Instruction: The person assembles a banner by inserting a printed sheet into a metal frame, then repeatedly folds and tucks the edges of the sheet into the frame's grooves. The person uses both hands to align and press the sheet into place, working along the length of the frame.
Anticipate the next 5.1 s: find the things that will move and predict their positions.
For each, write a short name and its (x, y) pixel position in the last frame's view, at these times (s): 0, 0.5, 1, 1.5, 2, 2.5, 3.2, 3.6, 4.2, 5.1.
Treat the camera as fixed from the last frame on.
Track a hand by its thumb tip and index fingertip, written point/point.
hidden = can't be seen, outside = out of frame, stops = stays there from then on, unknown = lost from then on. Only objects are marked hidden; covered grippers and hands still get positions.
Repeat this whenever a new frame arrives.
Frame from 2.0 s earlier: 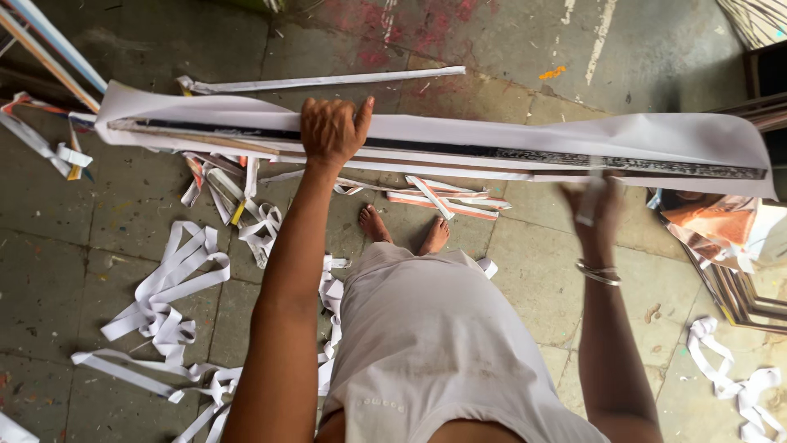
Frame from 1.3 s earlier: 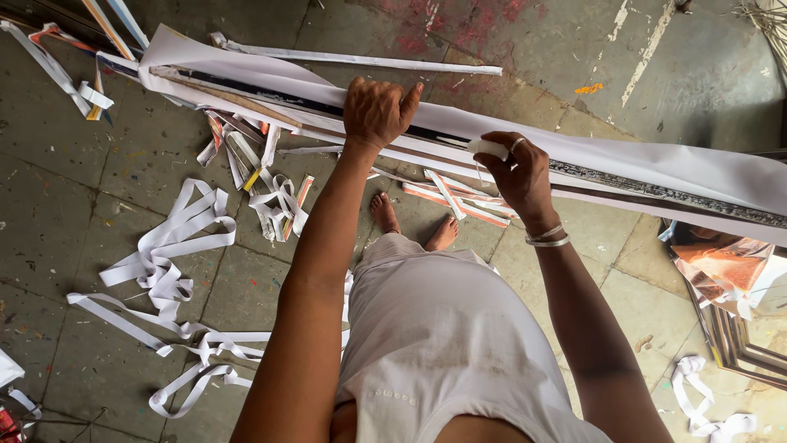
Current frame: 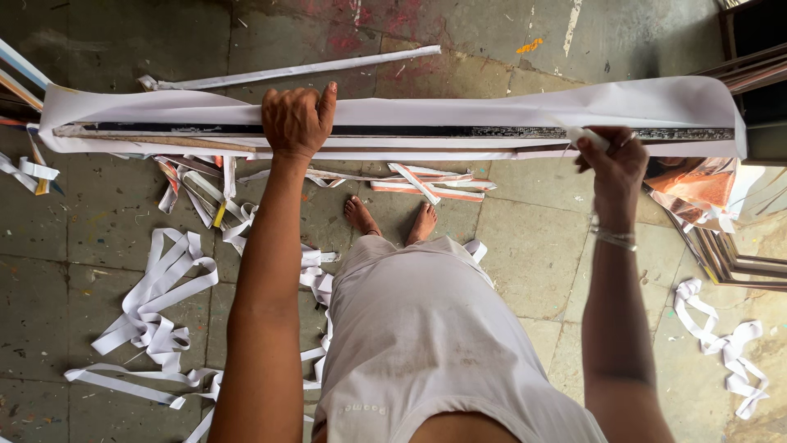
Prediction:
white printed banner on metal frame: (393, 128) (409, 126) (411, 117) (418, 137) (422, 143) (423, 154) (422, 164) (420, 163) (399, 152) (407, 162)
small white glue bottle: (587, 138) (475, 126) (458, 102) (458, 156) (460, 72) (456, 124) (450, 140) (432, 140) (411, 124) (433, 112)
left hand: (338, 82)/(315, 115) (388, 141)/(379, 107) (385, 106)/(383, 106) (378, 134)/(377, 131) (382, 141)/(382, 141) (389, 158)/(381, 153) (402, 108)/(383, 122) (412, 119)/(389, 122) (401, 115)/(387, 116) (406, 125)/(391, 128)
right hand: (577, 140)/(584, 131) (458, 135)/(471, 104) (448, 108)/(460, 92) (453, 142)/(455, 126) (440, 64)/(457, 60) (441, 104)/(456, 89) (440, 121)/(450, 104) (425, 125)/(436, 108) (405, 115)/(417, 102) (426, 105)/(433, 104)

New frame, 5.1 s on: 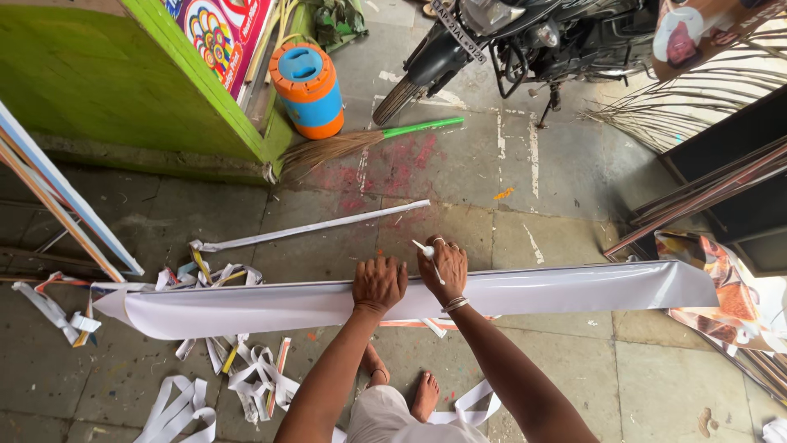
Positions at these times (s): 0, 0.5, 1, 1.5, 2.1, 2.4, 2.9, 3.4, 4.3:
white printed banner on metal frame: (408, 298) (413, 303) (417, 301) (420, 305) (435, 311) (442, 302) (463, 298) (492, 266) (482, 259)
small white glue bottle: (427, 251) (420, 259) (463, 247) (479, 251) (504, 250) (524, 246) (554, 253) (597, 224) (536, 210)
left hand: (405, 264)/(392, 268) (407, 266)/(393, 271) (405, 262)/(389, 272) (409, 239)/(395, 263) (465, 273)/(441, 277) (393, 270)/(376, 273) (348, 284)/(339, 281) (295, 248)/(293, 234) (298, 230)/(292, 223)
right hand: (419, 245)/(426, 245) (416, 257)/(424, 248) (449, 237)/(459, 232) (466, 239)/(478, 243) (487, 238)/(500, 248) (506, 234)/(517, 244) (539, 228)/(547, 238) (587, 207)/(596, 208) (504, 195)/(507, 197)

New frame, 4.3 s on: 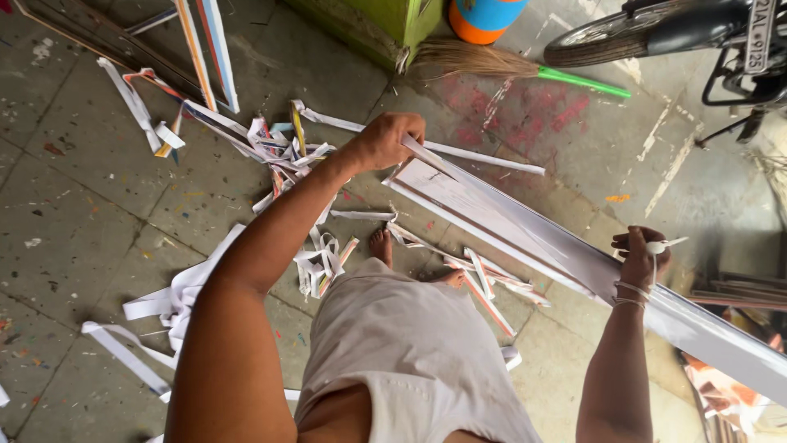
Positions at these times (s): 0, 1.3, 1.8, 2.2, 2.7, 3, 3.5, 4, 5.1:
white printed banner on metal frame: (584, 271) (604, 258) (613, 282) (609, 276) (601, 281) (588, 274) (585, 277) (558, 278) (554, 285)
small white glue bottle: (657, 247) (513, 184) (577, 248) (607, 221) (520, 170) (501, 176) (481, 170) (466, 179) (479, 192)
left hand: (417, 148)/(416, 139) (450, 127)/(451, 129) (455, 149)/(457, 111) (460, 166)/(455, 169) (442, 199)/(447, 190) (440, 202)/(445, 191) (384, 153)/(385, 153) (309, 180)/(312, 180) (426, 163)/(404, 162)
right hand: (635, 216)/(634, 218) (500, 184)/(507, 175) (571, 246)/(579, 240) (591, 228)/(606, 218) (503, 163)/(534, 150) (494, 171)/(520, 156) (474, 171)/(489, 169) (460, 182)/(474, 176) (469, 193)/(497, 185)

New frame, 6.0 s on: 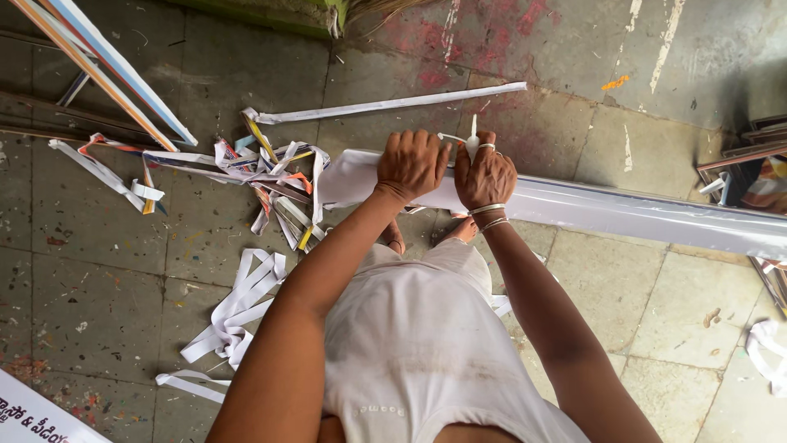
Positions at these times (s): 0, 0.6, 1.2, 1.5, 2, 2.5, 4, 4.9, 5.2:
white printed banner on metal frame: (572, 207) (555, 205) (552, 188) (549, 188) (551, 187) (574, 181) (405, 145) (370, 135) (369, 138)
small white glue bottle: (472, 143) (473, 114) (447, 113) (426, 139) (424, 135) (515, 146) (564, 165) (600, 179) (587, 166)
left hand: (449, 147)/(430, 150) (454, 150)/(448, 144) (374, 137)/(363, 143) (369, 150)/(363, 136) (375, 161)/(362, 140) (369, 138)/(351, 130) (456, 178)/(441, 118) (511, 127)/(509, 128) (513, 130)/(516, 130)
right hand: (461, 140)/(476, 132) (461, 99)/(475, 96) (433, 115)/(438, 100) (413, 143)/(419, 126) (408, 141)/(414, 126) (502, 144)/(521, 134) (556, 163)/(565, 152) (588, 178)/(595, 165) (573, 166)/(587, 157)

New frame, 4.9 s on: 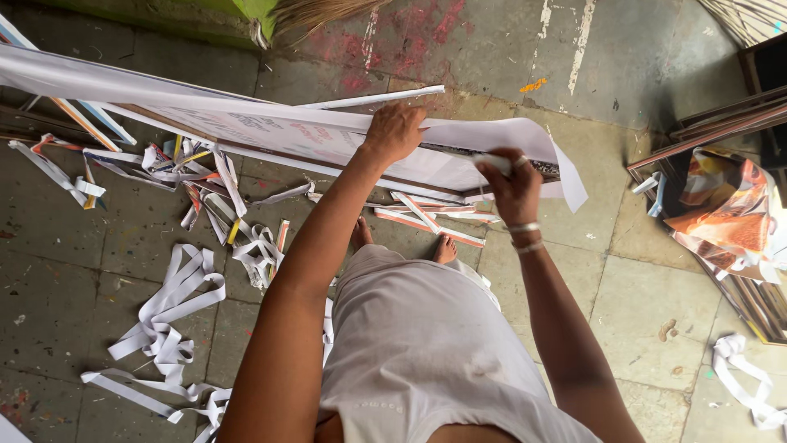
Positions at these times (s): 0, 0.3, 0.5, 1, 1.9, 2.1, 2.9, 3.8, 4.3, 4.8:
white printed banner on metal frame: (277, 127) (277, 130) (285, 130) (303, 131) (307, 145) (305, 149) (279, 161) (275, 172) (270, 169) (260, 170)
small white glue bottle: (494, 164) (480, 151) (531, 163) (606, 190) (522, 112) (513, 133) (495, 173) (464, 171) (484, 160) (474, 153)
left hand: (418, 121)/(418, 122) (420, 124)/(425, 125) (421, 125)/(424, 125) (429, 130)/(432, 128) (454, 170)/(451, 171) (451, 175)/(447, 180) (426, 156)/(415, 161) (448, 178)/(439, 179) (456, 184)/(438, 175) (451, 171)/(440, 174)
right hand: (480, 162)/(490, 151) (466, 151)/(479, 142) (514, 161)/(525, 155) (586, 184)/(602, 181) (507, 109)/(534, 95) (497, 135)/(517, 127) (483, 172)/(501, 164) (457, 184)/(472, 174) (467, 162)/(476, 157) (463, 154)/(478, 152)

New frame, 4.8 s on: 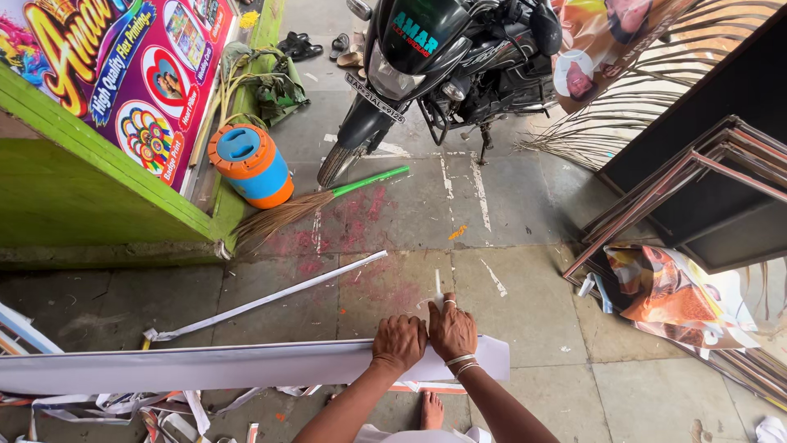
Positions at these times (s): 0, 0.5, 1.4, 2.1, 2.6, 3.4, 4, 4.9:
white printed banner on metal frame: (234, 367) (239, 347) (245, 360) (248, 354) (241, 358) (244, 356) (375, 248) (397, 253)
small white glue bottle: (439, 302) (462, 294) (455, 312) (464, 302) (469, 305) (505, 326) (535, 154) (376, 131)
left hand: (423, 323)/(413, 328) (428, 315)/(413, 319) (441, 352)/(425, 340) (416, 326)/(412, 293) (326, 329)/(318, 297) (443, 363)/(439, 350) (73, 200)/(66, 186) (220, 206)/(229, 206)
right hand: (430, 304)/(442, 299) (453, 297)/(464, 291) (450, 319)/(463, 308) (457, 309)/(472, 297) (465, 311)/(477, 305) (501, 319)/(491, 320) (514, 157)/(532, 145) (378, 151)/(365, 145)

